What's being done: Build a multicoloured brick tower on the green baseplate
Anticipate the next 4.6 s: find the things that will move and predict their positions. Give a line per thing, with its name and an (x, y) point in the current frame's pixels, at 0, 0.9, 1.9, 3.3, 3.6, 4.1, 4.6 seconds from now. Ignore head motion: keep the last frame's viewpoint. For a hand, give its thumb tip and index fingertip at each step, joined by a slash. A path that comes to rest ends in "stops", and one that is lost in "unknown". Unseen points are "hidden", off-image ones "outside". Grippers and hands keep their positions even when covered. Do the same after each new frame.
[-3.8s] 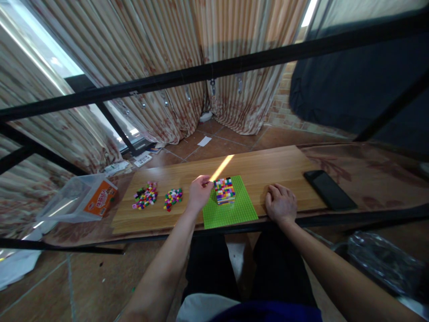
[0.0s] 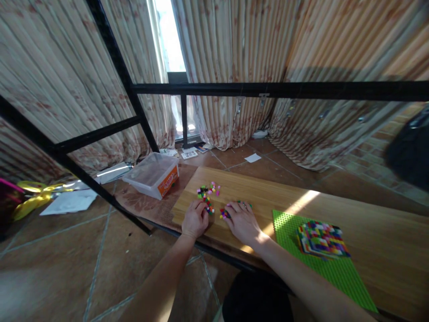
bunch of loose multicoloured bricks: (225, 213) (244, 211) (244, 211) (244, 211) (227, 212) (238, 211) (238, 211)
small yellow brick: hidden hidden hidden hidden (200, 209) (230, 228) (279, 258)
left hand: (205, 210)/(209, 207) (195, 207)/(197, 201) (197, 207)/(200, 205) (195, 205)/(198, 200) (193, 207)/(193, 198) (192, 205)/(193, 198) (195, 202)/(195, 196)
right hand: (225, 216)/(223, 210) (208, 209)/(205, 203) (214, 210)/(211, 200) (213, 201)/(213, 192) (221, 208)/(223, 206) (200, 205)/(199, 209) (279, 259)/(274, 255)

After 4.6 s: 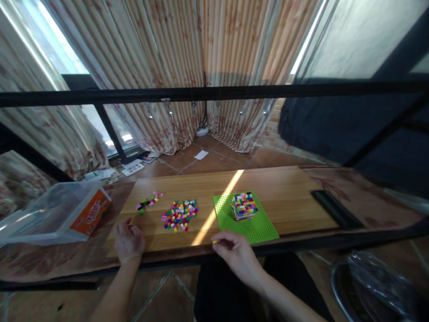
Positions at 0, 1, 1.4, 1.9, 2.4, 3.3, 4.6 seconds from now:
small yellow brick: (215, 241) (252, 196) (253, 195) (252, 197) (251, 197) hidden hidden
small dark red brick: hidden hidden hidden hidden hidden (208, 235) (260, 203)
right hand: (214, 243)/(210, 242) (252, 197)/(252, 198) (252, 197)/(250, 198) (252, 196)/(253, 197) (252, 197)/(253, 197) (208, 237)/(206, 236) (259, 205)/(258, 203)

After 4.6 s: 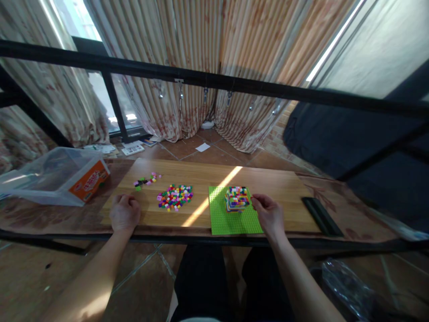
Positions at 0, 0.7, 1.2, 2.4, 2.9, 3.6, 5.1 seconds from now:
right hand: (251, 198)/(250, 198) (247, 193)/(246, 194) (245, 193)/(247, 195) (247, 192)/(248, 193) (246, 192)/(246, 194) (246, 193)/(246, 195) (195, 211)/(193, 211)

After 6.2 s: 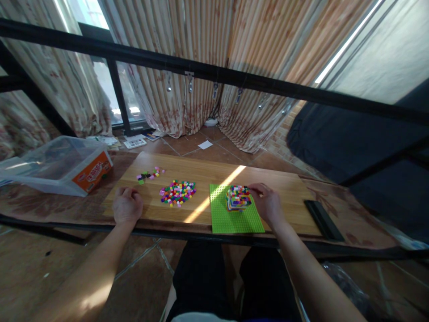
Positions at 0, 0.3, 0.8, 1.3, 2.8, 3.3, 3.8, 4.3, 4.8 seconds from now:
small purple brick: hidden hidden hidden hidden hidden hidden (189, 190) (207, 196) (257, 192)
right hand: (250, 190)/(246, 190) (247, 191)/(244, 191) (248, 193)/(243, 190) (246, 189)/(245, 187) (236, 192)/(233, 190) (197, 194)/(192, 193) (189, 190)/(188, 192) (210, 197)/(208, 192) (255, 191)/(255, 191)

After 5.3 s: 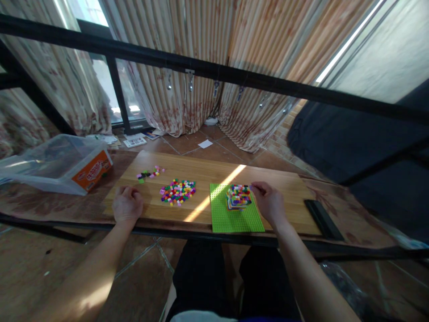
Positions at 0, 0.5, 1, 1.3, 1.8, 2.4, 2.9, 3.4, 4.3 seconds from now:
small purple brick: (251, 187) (242, 189) (243, 189) (243, 189) (243, 189) hidden hidden hidden hidden
small toy brick: hidden hidden hidden hidden hidden hidden hidden (191, 194) (245, 191)
right hand: (253, 187)/(250, 188) (245, 191)/(238, 192) (250, 186)/(247, 184) (243, 186)/(244, 182) (242, 186)/(240, 185) (246, 186)/(241, 182) (199, 195)/(195, 195) (194, 195)/(191, 196) (247, 193)/(241, 192)

